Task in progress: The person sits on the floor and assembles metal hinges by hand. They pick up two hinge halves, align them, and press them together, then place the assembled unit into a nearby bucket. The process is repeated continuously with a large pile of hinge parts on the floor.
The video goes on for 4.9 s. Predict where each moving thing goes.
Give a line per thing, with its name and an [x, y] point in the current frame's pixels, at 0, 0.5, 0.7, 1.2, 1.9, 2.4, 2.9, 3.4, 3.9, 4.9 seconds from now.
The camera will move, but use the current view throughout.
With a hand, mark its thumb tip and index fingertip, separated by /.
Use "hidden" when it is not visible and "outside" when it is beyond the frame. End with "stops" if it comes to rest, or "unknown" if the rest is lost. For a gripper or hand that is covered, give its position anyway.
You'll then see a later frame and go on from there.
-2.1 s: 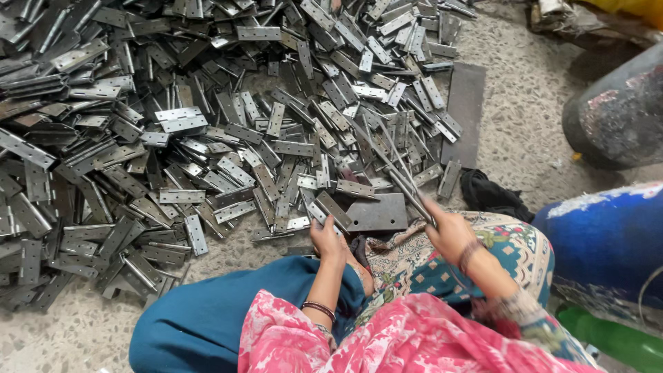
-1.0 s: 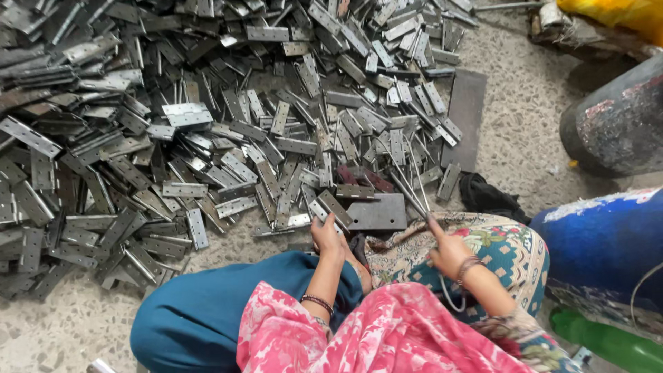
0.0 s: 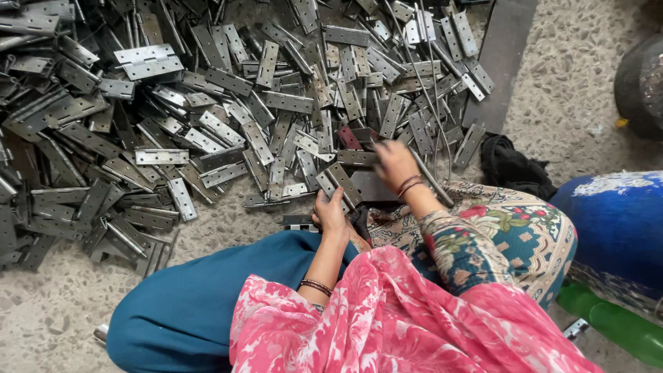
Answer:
dark steel hinge: [357, 157] [361, 182] [363, 189] [389, 187] [385, 187] [382, 198] [367, 194] [356, 186] [347, 187] [342, 191]
reddish steel hinge: [350, 140] [350, 140] [350, 140] [350, 140] [350, 140] [350, 140] [350, 140] [350, 140] [353, 146] [369, 190]
left hand: [341, 190]/[334, 186] [336, 190]/[332, 183] [336, 190]/[328, 185] [334, 192]/[330, 185] [343, 194]/[339, 188] [349, 196]/[340, 194] [357, 195]/[340, 190] [325, 184]/[338, 183] [341, 189]/[334, 191] [334, 192]/[331, 191]
right hand: [379, 167]/[376, 145] [376, 194]/[376, 178] [378, 207]/[380, 190] [391, 211]/[383, 192] [394, 199]/[385, 200] [384, 209]/[381, 208] [379, 213]/[384, 187] [380, 207]/[377, 191] [366, 166]/[366, 149] [383, 208]/[385, 187]

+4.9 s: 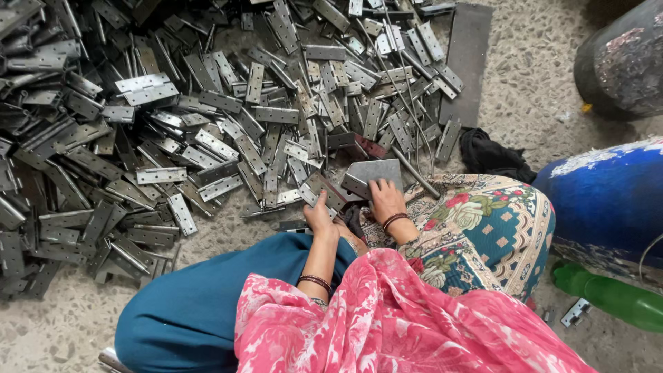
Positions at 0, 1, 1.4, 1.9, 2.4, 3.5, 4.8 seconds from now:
reddish steel hinge: [356, 186] [360, 186] [334, 187] [333, 188] [330, 190] [331, 191] hidden
shiny steel hinge: [341, 140] [341, 140] [341, 140] [342, 138] [360, 183] [366, 191] [338, 191]
left hand: [323, 191]/[320, 190] [332, 190]/[318, 193] [310, 188]/[318, 190] [332, 188]/[326, 187] stops
right hand: [372, 202]/[371, 182] [374, 199]/[368, 196] [353, 217]/[341, 196] [352, 144]/[343, 128] [378, 190]/[374, 181] [370, 207]/[367, 205] [364, 147]/[374, 134]

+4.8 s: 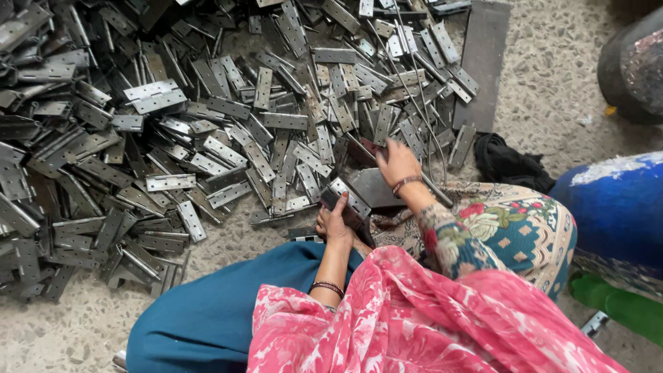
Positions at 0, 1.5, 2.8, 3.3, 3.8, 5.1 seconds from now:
rusty maroon hinge: [377, 151] [362, 188] [344, 209] [344, 204] [344, 208] hidden
grey steel hinge: hidden hidden [396, 145] [375, 184] [384, 197] [358, 182]
stack of steel hinges: [344, 202] [347, 202] [347, 205] [346, 201] [346, 206] [352, 187]
left hand: [342, 195]/[332, 194] [324, 200]/[330, 194] [346, 198]/[329, 200] [346, 196]/[334, 192] [344, 198]/[337, 192] [362, 189]/[350, 181]
right hand: [375, 153]/[386, 139] [379, 210]/[372, 187] [386, 159]/[386, 148] [389, 195]/[389, 179] [396, 205]/[399, 194] [416, 195]/[413, 180]

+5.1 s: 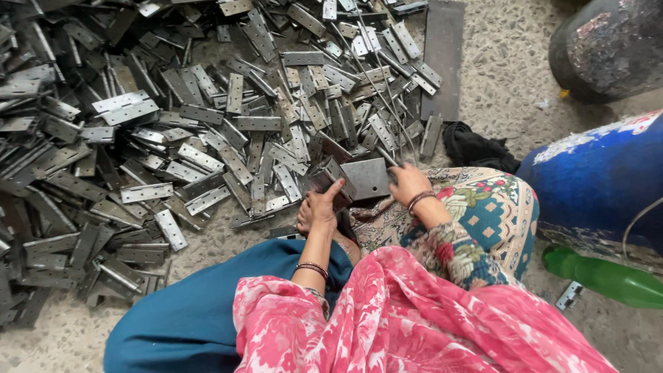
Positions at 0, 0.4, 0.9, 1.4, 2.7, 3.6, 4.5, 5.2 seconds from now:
thick steel rod: [395, 165] [394, 167] [391, 163] [353, 166] [365, 160] [341, 159] [371, 156] [371, 156]
stack of steel hinges: [330, 181] [344, 183] [346, 185] [348, 186] [338, 178] [516, 151] hidden hidden
tarnished steel hinge: hidden hidden hidden hidden hidden hidden [331, 153] [340, 172]
left hand: [341, 182]/[328, 176] [358, 193]/[343, 173] [359, 195]/[343, 174] [362, 196]/[348, 175] [338, 178]/[329, 171] [536, 172]/[537, 142] [306, 188]/[301, 177] [306, 190]/[302, 179]
right hand: [392, 185]/[390, 171] [402, 180]/[404, 173] [397, 168]/[403, 170] [372, 200]/[371, 174] [377, 195]/[369, 169] [381, 189]/[379, 169] [332, 168]/[325, 145] [336, 176]/[345, 174]

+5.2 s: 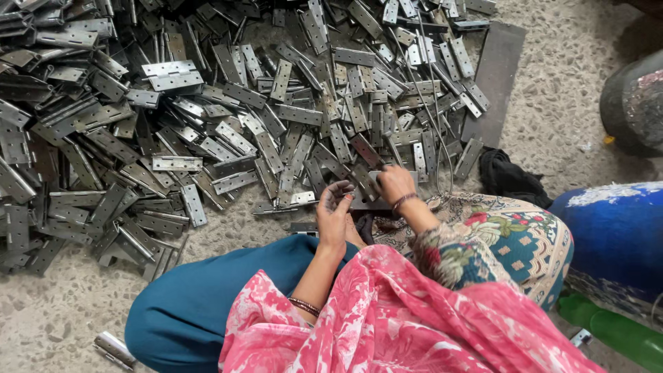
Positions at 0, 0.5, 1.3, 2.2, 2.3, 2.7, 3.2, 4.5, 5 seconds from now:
tarnished steel hinge: [377, 180] [365, 189] [395, 191] [366, 199] [366, 199] [369, 196] [363, 204] [367, 195] [371, 199]
left hand: [349, 196]/[347, 183] [352, 198]/[350, 186] [362, 199]/[362, 187] [362, 196]/[364, 187] [363, 196]/[365, 187] [365, 196]/[365, 185] [359, 195]/[365, 187] [365, 198]/[364, 185] [366, 196]/[364, 185]
right hand: [373, 184]/[382, 183] [359, 204]/[365, 184] [391, 207]/[402, 197] [373, 221]/[367, 210] [372, 220]/[368, 207] [374, 214]/[375, 203] [379, 210]/[377, 205] [374, 217]/[373, 207] [380, 216]/[379, 202]

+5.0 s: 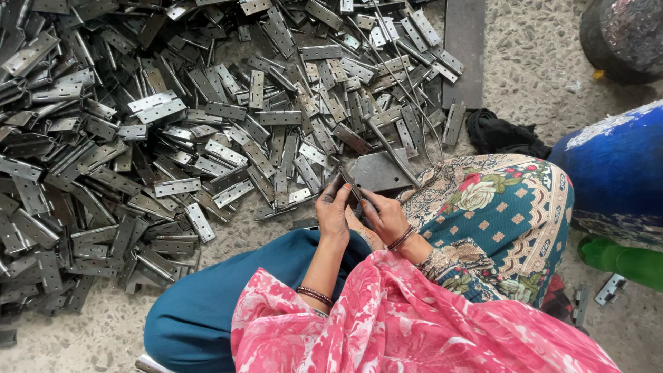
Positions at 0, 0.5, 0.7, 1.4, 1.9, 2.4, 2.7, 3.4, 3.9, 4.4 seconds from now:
thick steel rod: [394, 152] [394, 152] [394, 152] [394, 152] [382, 153] [382, 149] [387, 145] [367, 155] [365, 149] [368, 139]
tarnished steel hinge: [352, 188] [349, 187] [349, 189] [353, 191] [340, 162] [351, 156] [353, 154] [354, 162] [354, 157] [356, 152]
left hand: [347, 186]/[344, 176] [346, 188]/[340, 174] [348, 186]/[343, 176] [352, 188]/[333, 184] [346, 167]/[336, 148] [342, 166]/[345, 143] [341, 163]/[348, 148] [349, 167]/[348, 156] [350, 171]/[347, 161] [350, 172]/[345, 162]
right hand: [362, 203]/[360, 189] [363, 204]/[362, 189] [363, 205]/[362, 190] [365, 205]/[363, 191] [403, 172]/[403, 156] [396, 174]/[398, 163] [395, 169]/[402, 165] [380, 177]/[375, 159] [378, 174]/[372, 156] [384, 165]/[380, 147]

